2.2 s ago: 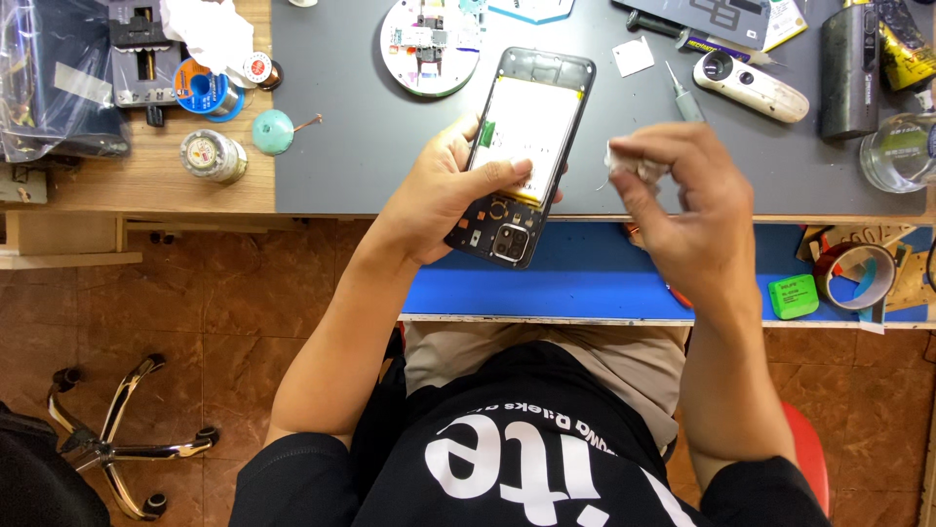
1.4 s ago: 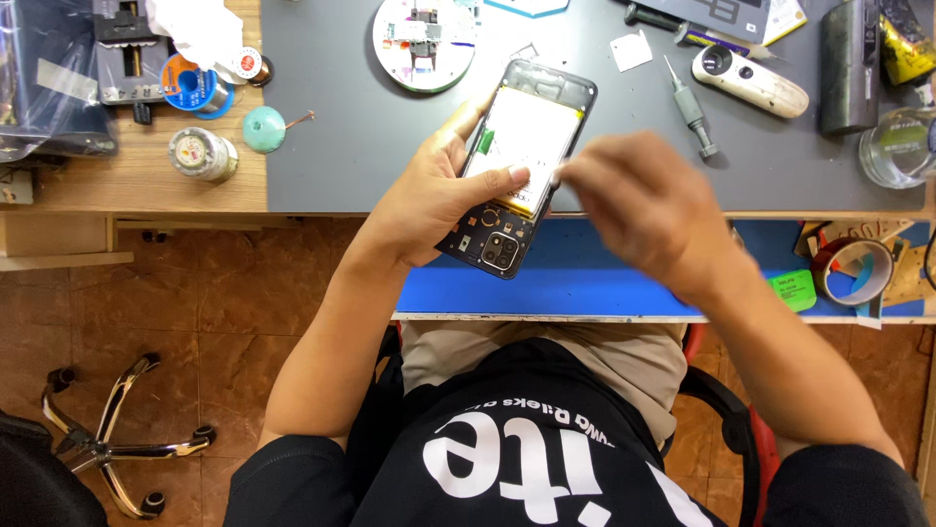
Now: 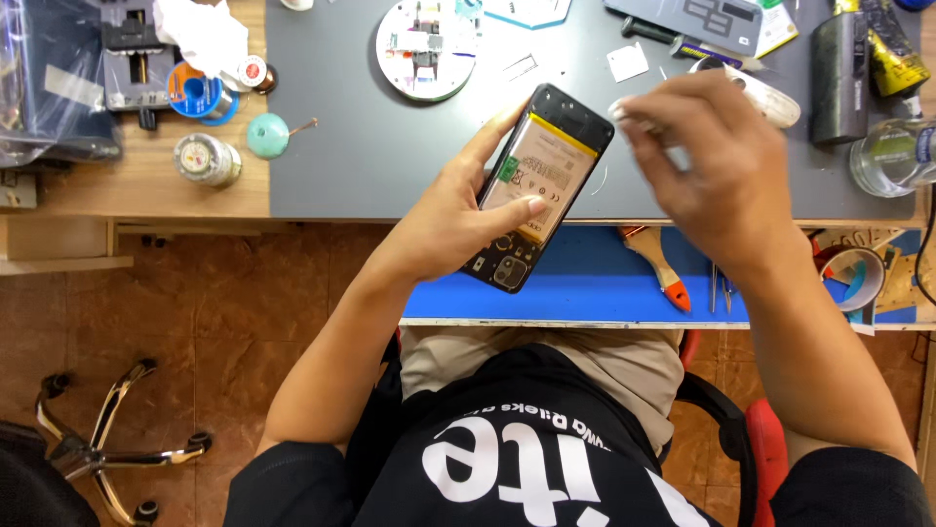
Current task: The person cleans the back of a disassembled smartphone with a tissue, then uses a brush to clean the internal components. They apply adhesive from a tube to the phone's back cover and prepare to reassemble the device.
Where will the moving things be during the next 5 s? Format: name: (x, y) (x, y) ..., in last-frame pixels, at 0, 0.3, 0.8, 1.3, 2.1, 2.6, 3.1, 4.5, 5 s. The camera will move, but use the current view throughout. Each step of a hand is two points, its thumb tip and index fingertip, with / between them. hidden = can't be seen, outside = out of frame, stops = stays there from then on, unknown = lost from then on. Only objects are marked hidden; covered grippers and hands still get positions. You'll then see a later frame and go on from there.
smartphone without back cover: (535, 186) (530, 188) (522, 184) (519, 178) (507, 162) (503, 150) (439, 105) (430, 108) (438, 112)
small crumpled white tissue: (620, 113) (600, 139) (559, 189) (532, 233) (529, 238) (533, 229) (566, 199) (522, 189) (499, 235)
green battery pull tab: (507, 170) (499, 168) (492, 158) (487, 155) (473, 144) (466, 135) (402, 118) (415, 134) (418, 133)
left hand: (546, 203)/(538, 103) (539, 203)/(523, 103) (530, 188)/(529, 116) (527, 182)/(518, 104) (521, 167)/(498, 92) (515, 154)/(483, 83) (488, 142)/(467, 76) (477, 141)/(455, 98) (469, 136)/(461, 98)
right hand: (626, 122)/(628, 103) (605, 141)/(609, 134) (565, 210)/(557, 191) (555, 239)/(543, 220) (545, 252)/(532, 233) (549, 244)/(537, 227) (574, 193)/(570, 183) (531, 207)/(524, 192) (531, 245)/(509, 231)

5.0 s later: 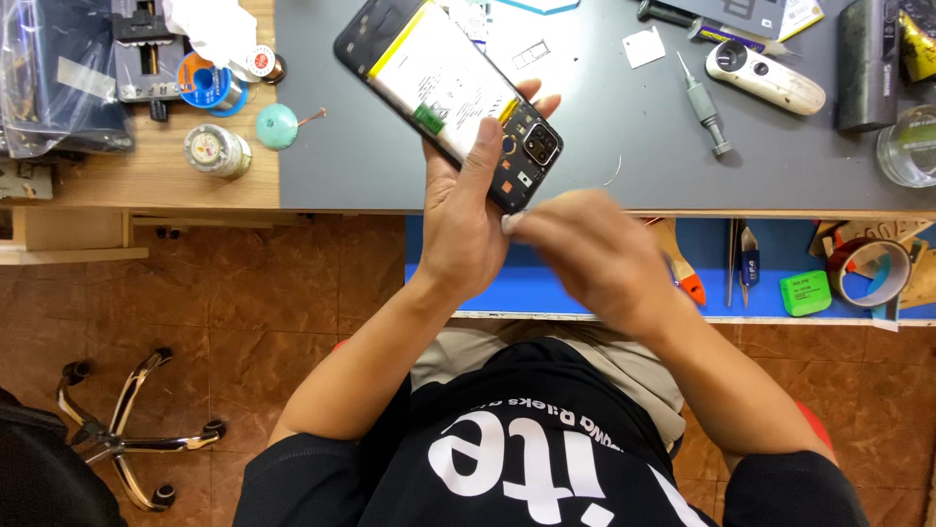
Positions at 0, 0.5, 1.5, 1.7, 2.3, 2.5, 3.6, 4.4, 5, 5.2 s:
smartphone without back cover: (449, 97) (524, 124) (533, 140) (530, 139) (310, 52) (300, 38) (386, 57) (406, 146) (436, 156) (462, 170)
small crumpled white tissue: (510, 224) (502, 223) (491, 240) (498, 197) (577, 213) (619, 150) hidden (657, 128) stops
SIM card tray: (531, 54) (531, 54) (531, 54) (531, 54) (531, 54) (531, 54) (527, 68) (537, 144) (557, 160) (569, 165)
green battery pull tab: (429, 119) (509, 119) (529, 137) (527, 133) (253, 23) (227, 12) (387, 42) (458, 166) (479, 180) (511, 193)
left hand: (481, 121)/(473, 82) (440, 106)/(561, 106) (463, 106)/(570, 115) (465, 110)/(565, 118) (227, 45)/outside (202, 51)/outside (398, 59)/(352, 21) (479, 170)/(355, 85) (519, 198)/(470, 107) (533, 210)/(462, 109)
right hand: (544, 235)/(521, 219) (532, 233)/(518, 215) (526, 251)/(506, 226) (528, 229)/(508, 204) (593, 214)/(585, 198) (626, 158)/(622, 143) (540, 71)/(535, 68) (549, 132)/(541, 120) (576, 145)/(584, 117) (585, 131)/(594, 113)

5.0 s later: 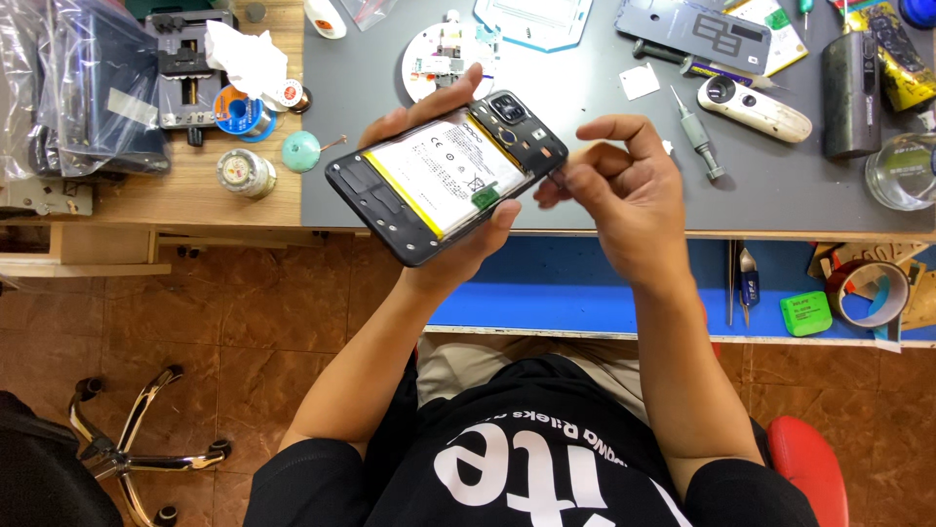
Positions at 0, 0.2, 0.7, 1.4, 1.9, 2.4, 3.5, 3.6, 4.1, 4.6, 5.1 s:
smartphone without back cover: (446, 176) (468, 187) (466, 168) (557, 151) (534, 167) (496, 158) (502, 165) (502, 165) (496, 155) (542, 139) (499, 161)
green battery pull tab: (486, 198) (514, 208) (490, 187) hidden hidden hidden hidden hidden hidden hidden hidden
left hand: (523, 214)/(477, 132) (535, 223)/(470, 133) (513, 197)/(432, 110) (562, 196)/(587, 145) (467, 127)/(560, 124) (437, 109)/(540, 115) (443, 110)/(537, 120) (443, 109)/(537, 120) (426, 111)/(532, 124) (512, 140)/(512, 103) (479, 146)/(459, 106)
right hand: (574, 165)/(582, 140) (582, 152)/(590, 137) (582, 187)/(599, 146) (612, 203)/(568, 157) (592, 185)/(535, 178) (626, 166)/(572, 177) (562, 165)/(563, 133) (558, 166)/(561, 132) (562, 180)/(556, 171) (551, 189)/(554, 147) (522, 223)/(524, 154)

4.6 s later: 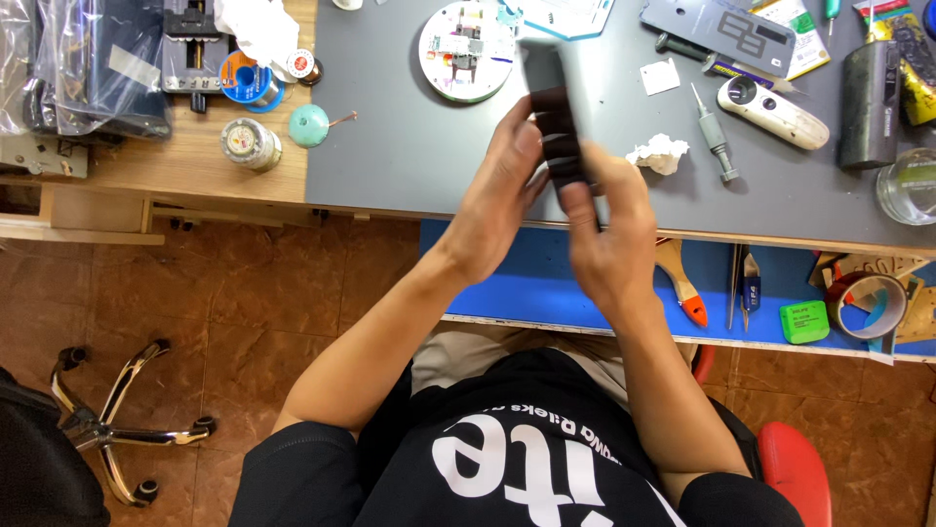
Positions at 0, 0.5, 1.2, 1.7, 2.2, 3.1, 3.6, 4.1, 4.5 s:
smartphone without back cover: (560, 132) (515, 151) (521, 161) (531, 163) stops
left hand: (535, 129)/(533, 93) (498, 134)/(479, 91) (515, 186)/(506, 167) (523, 173)/(521, 152) (545, 136)/(535, 135) (547, 141)/(536, 127) (550, 127)/(544, 132) (546, 127)/(543, 132) (549, 127)/(545, 124)
right hand: (568, 183)/(575, 140) (535, 216)/(543, 145) (547, 207)/(553, 134) (548, 171)/(546, 141) (574, 176)/(573, 153) (859, 156)/(857, 142) (742, 291)/(768, 278) (755, 285)/(759, 279) (749, 294)/(758, 285)

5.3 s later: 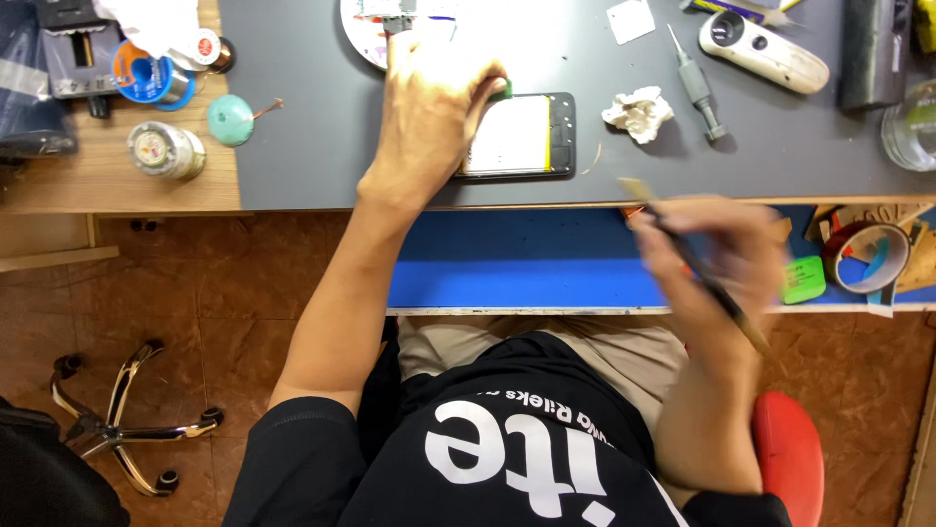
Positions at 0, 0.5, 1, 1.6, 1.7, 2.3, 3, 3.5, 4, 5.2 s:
black and gold precision knife: (699, 269) (593, 174) (583, 166) (582, 157) (584, 156) (596, 143) (596, 133) (630, 148) (582, 182) (544, 193)
green battery pull tab: (502, 89) (502, 93) (512, 91) (523, 89) (524, 89) (517, 91) (517, 90) (517, 90) hidden (513, 95)
left hand: (507, 75)/(494, 81) (492, 76)/(485, 79) (495, 81)/(493, 82) (499, 74)/(502, 75) (507, 74)/(500, 72) (502, 77)/(497, 81) (502, 74)/(497, 82) (495, 78)/(495, 84) (507, 98)/(501, 98) (497, 88)/(490, 104)
right hand: (646, 227)/(681, 225) (560, 156)/(556, 137) (552, 152)/(550, 133) (550, 146)/(546, 128) (551, 144)/(548, 127) (556, 136)/(553, 119) (558, 127)/(553, 113) (593, 125)/(580, 116) (566, 165)/(561, 140) (536, 184)/(532, 155)

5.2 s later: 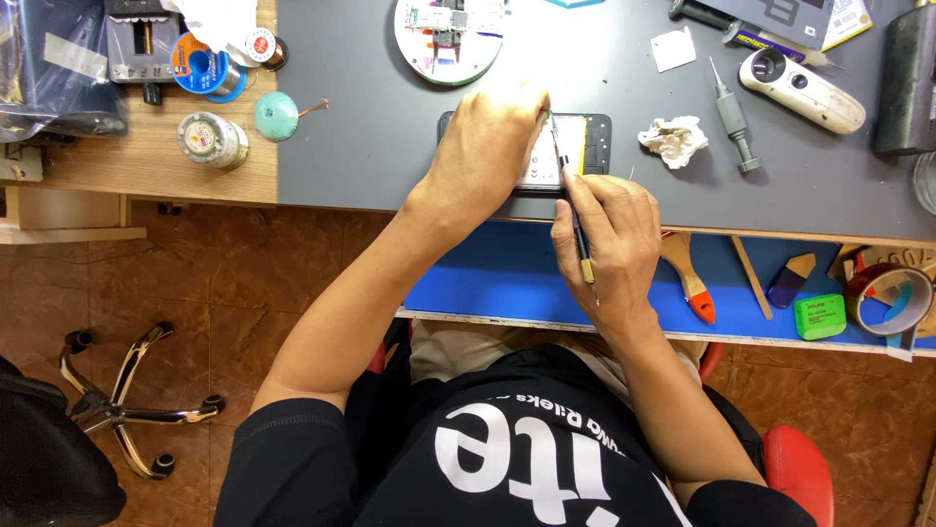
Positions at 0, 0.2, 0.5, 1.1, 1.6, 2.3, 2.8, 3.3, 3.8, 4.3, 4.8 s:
black and gold precision knife: (573, 212) (570, 213) (567, 212) (557, 210) (552, 206) (684, 229) outside (719, 262) hidden hidden hidden
green battery pull tab: (547, 114) (546, 115) (545, 115) (542, 116) (542, 114) (577, 192) (601, 249) stops
grey phone back cover: hidden hidden hidden hidden hidden hidden hidden hidden outside (738, 85) (501, 124)
left hand: (534, 107)/(526, 121) (536, 108)/(528, 118) (537, 106)/(528, 115) (537, 108)/(529, 111) (535, 108)/(529, 111) (564, 125)/(568, 134) (578, 196)/(558, 162) (578, 168)/(573, 135) (564, 161)/(563, 122) (507, 134)/(467, 43) (493, 170)/(460, 45)
right hand: (567, 202)/(566, 174) (563, 200)/(564, 171) (558, 199)/(559, 168) (548, 195)/(552, 167) (542, 193)/(545, 167) (680, 228)/(681, 201) (884, 322)/(835, 307) (712, 273)/(721, 255) (774, 67)/(802, 28) (760, 60)/(758, 70) (776, 117)/(807, 76)

